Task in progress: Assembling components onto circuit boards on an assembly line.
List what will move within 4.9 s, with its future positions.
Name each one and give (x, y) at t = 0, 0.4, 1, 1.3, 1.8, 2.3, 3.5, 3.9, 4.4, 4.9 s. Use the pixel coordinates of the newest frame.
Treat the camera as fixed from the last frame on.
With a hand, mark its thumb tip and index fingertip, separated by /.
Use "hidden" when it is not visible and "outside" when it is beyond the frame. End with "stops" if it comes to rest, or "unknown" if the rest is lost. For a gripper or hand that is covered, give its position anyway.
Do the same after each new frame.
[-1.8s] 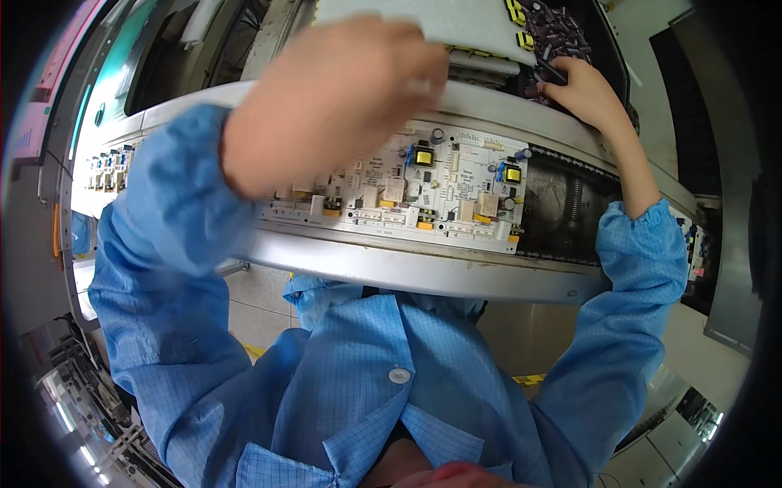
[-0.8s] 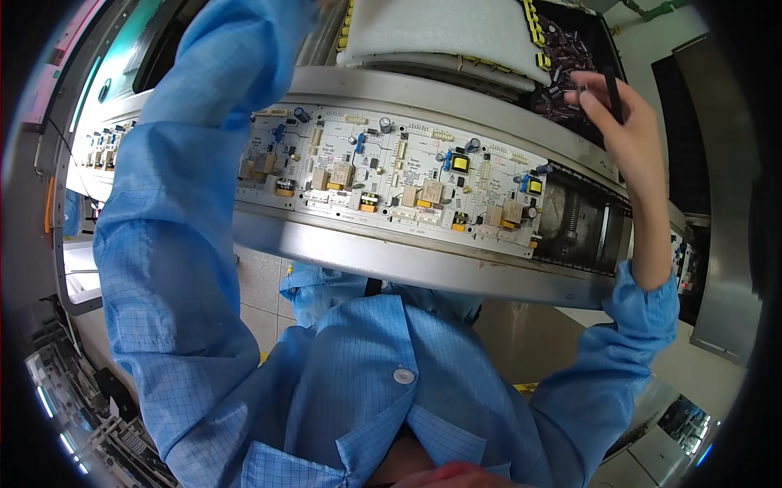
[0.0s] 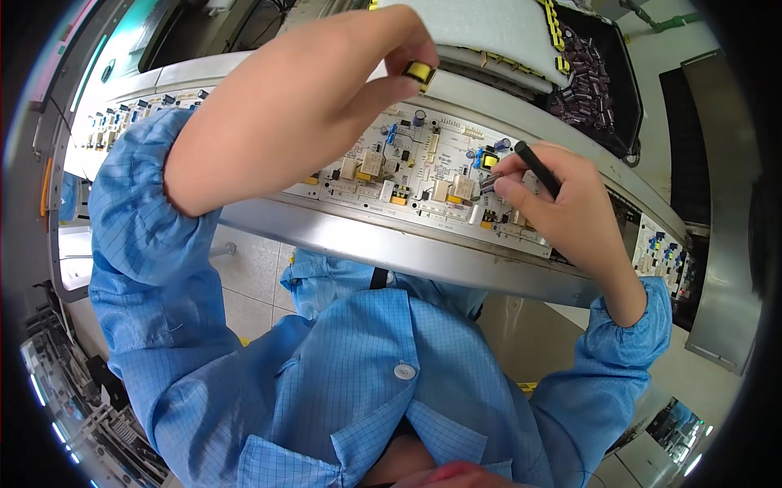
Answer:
black stick tool: (538, 168) (521, 186) (505, 212) (538, 181) (622, 97) (579, 102) (568, 113) (514, 143) (446, 157) (414, 158)
yellow and black transformer: (419, 74) (389, 115) (398, 127) (406, 138) hidden hidden (421, 139) stops
dark cylindrical capacitor: (487, 183) (489, 189) (488, 195) (500, 197) stops
dark cylindrical capacitor: hidden hidden hidden hidden hidden hidden (554, 122) (493, 176) (446, 177) (437, 184)
left hand: (403, 83)/(421, 61) (375, 125)/(385, 101) (381, 136)/(397, 112) (383, 148)/(405, 126) (398, 155)/(423, 137) (402, 153)/(423, 137) (187, 207)/(176, 209) (144, 192)/(138, 199) (141, 194)/(139, 200) (135, 196)/(129, 194)
right hand: (507, 188)/(508, 177) (510, 197)/(509, 178) (521, 215)/(502, 190) (538, 186)/(528, 156) (604, 105)/(604, 92) (572, 121)/(575, 107) (541, 116)/(533, 101) (473, 161)/(478, 155) (434, 171)/(448, 154) (418, 176)/(430, 155)

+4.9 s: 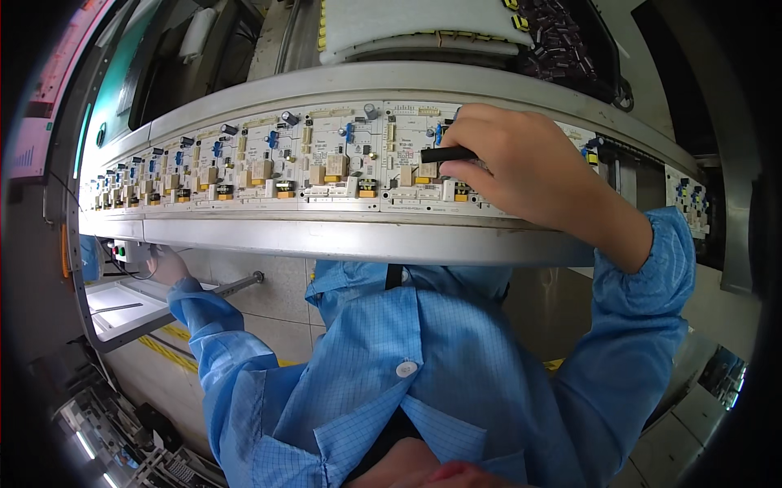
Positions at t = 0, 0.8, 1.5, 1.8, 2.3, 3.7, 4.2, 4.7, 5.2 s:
black stick tool: (447, 154) (650, 216) (628, 245) (631, 220) (635, 131) (133, 416) (100, 388) (97, 353) (79, 322)
dark cylindrical capacitor: (464, 175) (453, 190) hidden hidden hidden hidden hidden hidden hidden
left hand: (161, 244)/(154, 243) (203, 276)/(198, 268) (256, 255)/(254, 248) (277, 259)/(273, 238) (269, 378)/(271, 373) (173, 456)/(178, 455) (120, 403)/(120, 398) (94, 350)/(100, 352) (80, 322)/(82, 323)
right hand: (455, 170)/(461, 148) (642, 206)/(646, 197) (621, 235)/(624, 230) (624, 215)/(625, 215) (613, 121)/(613, 122) (135, 425)/(140, 419) (100, 394)/(102, 389) (79, 342)/(83, 339) (37, 260)/(38, 257)

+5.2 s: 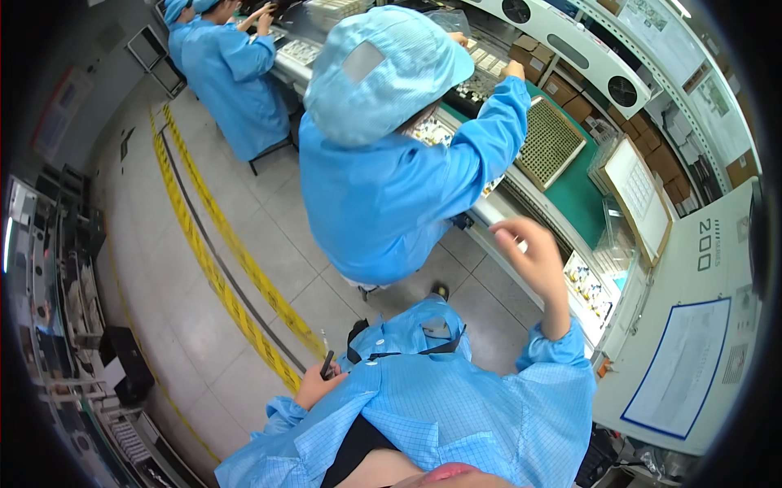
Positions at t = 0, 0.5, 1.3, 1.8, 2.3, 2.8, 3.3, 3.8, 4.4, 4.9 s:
black stick tool: (326, 364) (384, 357) (410, 383) (398, 383) (348, 366) (307, 378) (391, 442) outside outside (595, 476)
left hand: (346, 376)/(339, 375) (409, 358)/(407, 360) (433, 367)/(434, 369) (426, 374)/(426, 376) (377, 369)/(376, 371) (325, 391)/(324, 390) (386, 456)/(378, 447) outside outside (588, 486)/(588, 482)
right hand: (496, 236)/(493, 229) (440, 98)/(441, 96) (423, 73)/(423, 71) (419, 78)/(433, 79) (476, 76)/(459, 72) (509, 294)/(499, 306) outside outside outside outside

